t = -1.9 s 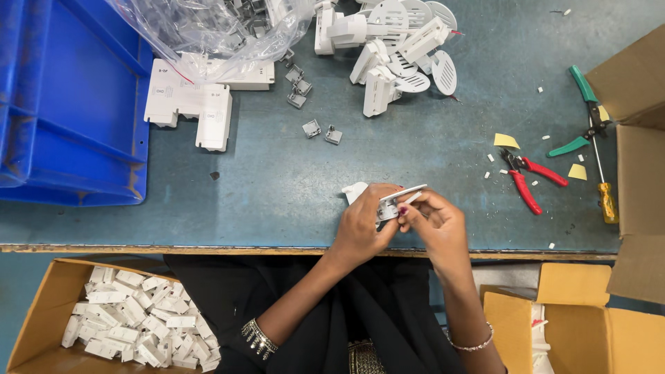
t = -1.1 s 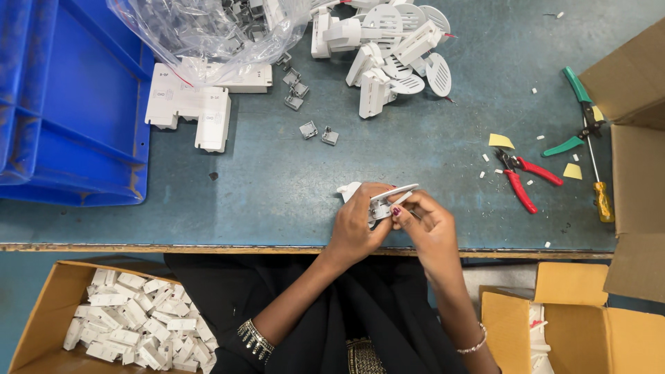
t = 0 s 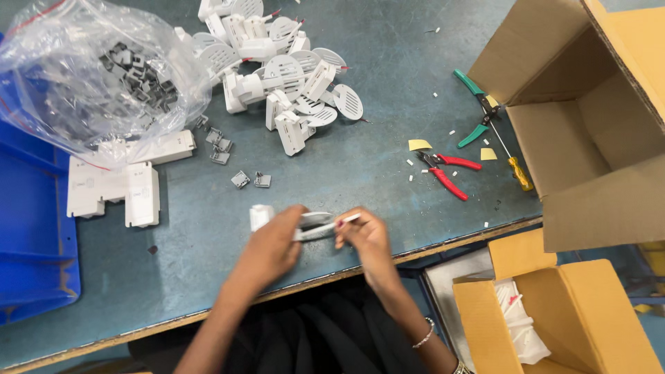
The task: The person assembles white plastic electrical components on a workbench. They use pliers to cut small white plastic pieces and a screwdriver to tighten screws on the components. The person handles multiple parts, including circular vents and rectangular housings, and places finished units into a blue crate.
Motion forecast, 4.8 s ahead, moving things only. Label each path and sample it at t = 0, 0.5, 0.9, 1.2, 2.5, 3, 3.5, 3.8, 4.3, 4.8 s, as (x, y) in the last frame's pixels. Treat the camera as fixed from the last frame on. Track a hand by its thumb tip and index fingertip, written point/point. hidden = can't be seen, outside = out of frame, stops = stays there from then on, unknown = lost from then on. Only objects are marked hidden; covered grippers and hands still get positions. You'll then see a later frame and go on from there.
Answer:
white plastic fixture with round vent: (299, 224) (237, 217) stops
thin white sleeve tube: (344, 220) (353, 227) (350, 219) (351, 223) (334, 246) (333, 252) (331, 252) stops
red-handled cutting pliers: (442, 169) (442, 169) (442, 169) (434, 170) (364, 273) stops
left hand: (296, 241)/(303, 212) (345, 237)/(347, 215) (343, 224)/(351, 230) (341, 229)/(351, 227) (341, 246)/(341, 247) stops
right hand: (339, 222)/(336, 222) (354, 231)/(347, 224) (439, 187)/(453, 148) (442, 189)/(451, 155) (355, 304)/(345, 277) (355, 299)/(351, 288) (354, 298)/(349, 281) (353, 295)/(354, 288) (353, 278)/(356, 286) (351, 293)/(347, 288)

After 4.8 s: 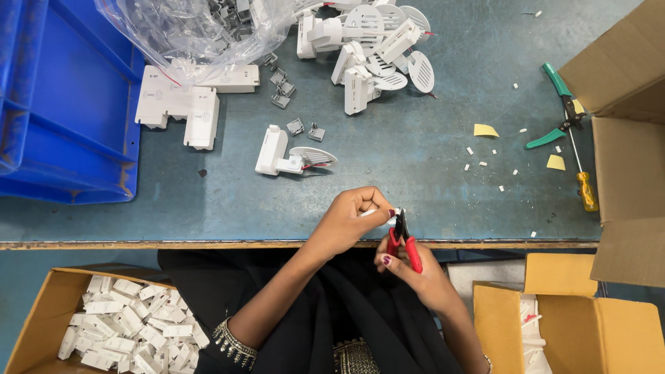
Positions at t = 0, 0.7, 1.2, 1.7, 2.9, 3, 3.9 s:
thin white sleeve tube: (374, 212) (391, 208) (387, 206) (370, 192) stops
red-handled cutting pliers: (402, 238) (404, 234) (401, 233) (436, 221) (465, 201) (502, 184) (637, 132)
left hand: (390, 212)/(388, 214) (388, 208)/(387, 214) (386, 207)/(385, 215) (367, 195)/(375, 200) (363, 196)/(366, 200) (363, 197)/(365, 201) (368, 195)/(368, 198)
right hand: (386, 258)/(382, 253) (393, 247)/(392, 256) (386, 249)/(391, 252) (418, 226)/(427, 216) (456, 205)/(446, 198) (491, 183)/(483, 177) (631, 133)/(642, 138)

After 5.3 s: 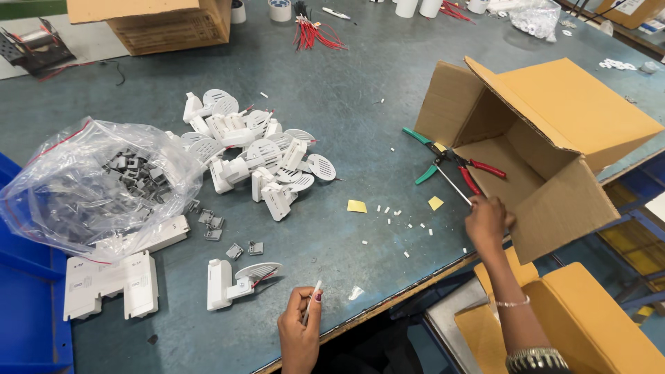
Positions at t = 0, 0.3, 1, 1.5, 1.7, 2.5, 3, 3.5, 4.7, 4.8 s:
yellow-handled screwdriver: (470, 204) (443, 215) (466, 241) (446, 237) (457, 251) (362, 275) (384, 234) (387, 226) (405, 179) (413, 154)
larger yellow paper scrap: (356, 206) (356, 206) (356, 206) (356, 206) (356, 206) (356, 206) (373, 199) (382, 192) stops
right hand: (475, 208)/(470, 203) (452, 227)/(447, 215) (470, 246)/(467, 233) (453, 241)/(445, 228) (459, 254)/(458, 240) (381, 292)/(365, 274) (394, 249)/(383, 234) (391, 237)/(388, 226) (409, 182)/(407, 172) (416, 154)/(412, 151)

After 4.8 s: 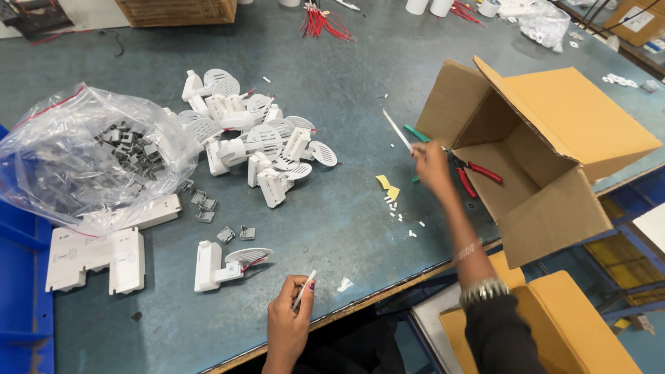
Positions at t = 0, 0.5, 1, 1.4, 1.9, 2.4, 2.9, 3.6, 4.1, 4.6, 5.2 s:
white plastic fixture with round vent: (229, 267) (229, 267) (229, 267) (229, 267) (234, 262) (222, 227) (260, 218) (262, 219) (261, 227) (260, 215) (273, 196)
thin white sleeve tube: (306, 285) (304, 283) (303, 289) (294, 288) (308, 267) (288, 193) (285, 179) (282, 190) (279, 203) (284, 195) (297, 184)
yellow-handled screwdriver: (412, 152) (388, 138) (402, 169) (401, 196) stops
left hand: (310, 284)/(310, 289) (306, 284)/(306, 288) (307, 286)/(306, 289) (295, 296)/(301, 293) (246, 291)/(235, 272) (248, 220)/(248, 221) (248, 208)/(248, 212) (246, 205)/(246, 209) (245, 211)/(247, 199) (230, 231)/(228, 210) (248, 214)/(243, 194)
right hand: (415, 152)/(412, 148) (395, 138)/(390, 137) (410, 175)/(404, 169) (356, 262)/(350, 256) (305, 277)/(299, 277) (285, 207)/(284, 199) (275, 191)/(277, 184) (270, 201)/(272, 195) (264, 213)/(259, 207) (268, 206)/(264, 202) (281, 191)/(276, 194)

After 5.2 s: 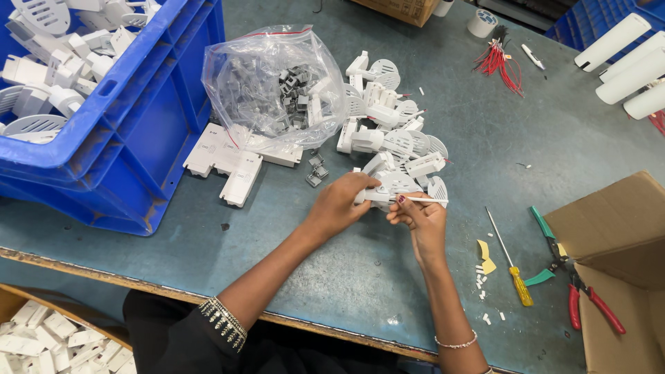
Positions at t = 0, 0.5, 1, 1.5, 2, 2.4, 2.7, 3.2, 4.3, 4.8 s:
white plastic fixture with round vent: (379, 194) (384, 198) (385, 196) (388, 202) (389, 201) (391, 204) (390, 204) (391, 207) (397, 232) (364, 295)
thin white sleeve tube: (422, 199) (430, 206) (429, 191) (429, 204) (431, 197) (429, 202) (429, 200) (425, 203) hidden (372, 297)
left hand: (368, 201)/(375, 182) (374, 208)/(382, 190) (372, 206)/(379, 182) (375, 209)/(378, 175) (378, 210)/(374, 170) (379, 213)/(378, 174) (380, 214)/(378, 175) (382, 215)/(380, 181) (378, 238)/(398, 216) (361, 281)/(361, 254)
right hand: (404, 198)/(397, 197) (408, 196)/(398, 213) (414, 197)/(410, 186) (410, 202)/(408, 205) (425, 196)/(417, 195) (417, 198)/(412, 200) (423, 199)/(414, 194) (418, 201)/(411, 198) (407, 247)/(405, 239) (385, 299)/(384, 296)

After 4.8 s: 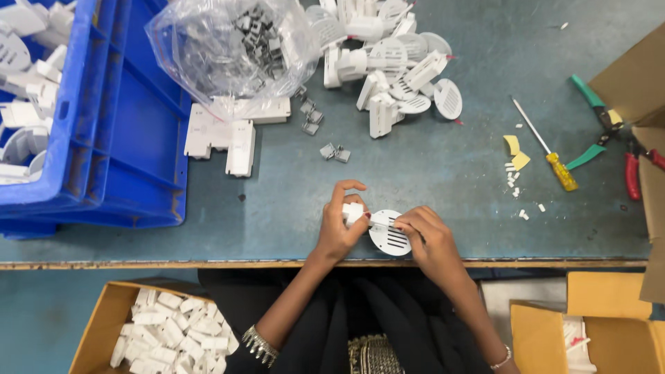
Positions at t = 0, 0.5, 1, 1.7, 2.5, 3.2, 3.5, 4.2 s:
thin white sleeve tube: (387, 225) (379, 227) (382, 225) (376, 227) (374, 230) (377, 227) (379, 231) (386, 228)
left hand: (370, 213)/(364, 187) (358, 213)/(355, 192) (356, 214)/(352, 191) (357, 214)/(351, 194) (356, 214)/(349, 194) (358, 216)/(351, 194) (361, 217)/(353, 196) (355, 215)/(347, 191)
right hand: (400, 224)/(398, 222) (392, 232)/(393, 226) (393, 237)/(390, 223) (387, 233)/(385, 227) (382, 234)/(382, 227) (388, 233)/(384, 225) (385, 233)/(387, 226) (410, 232)/(401, 227)

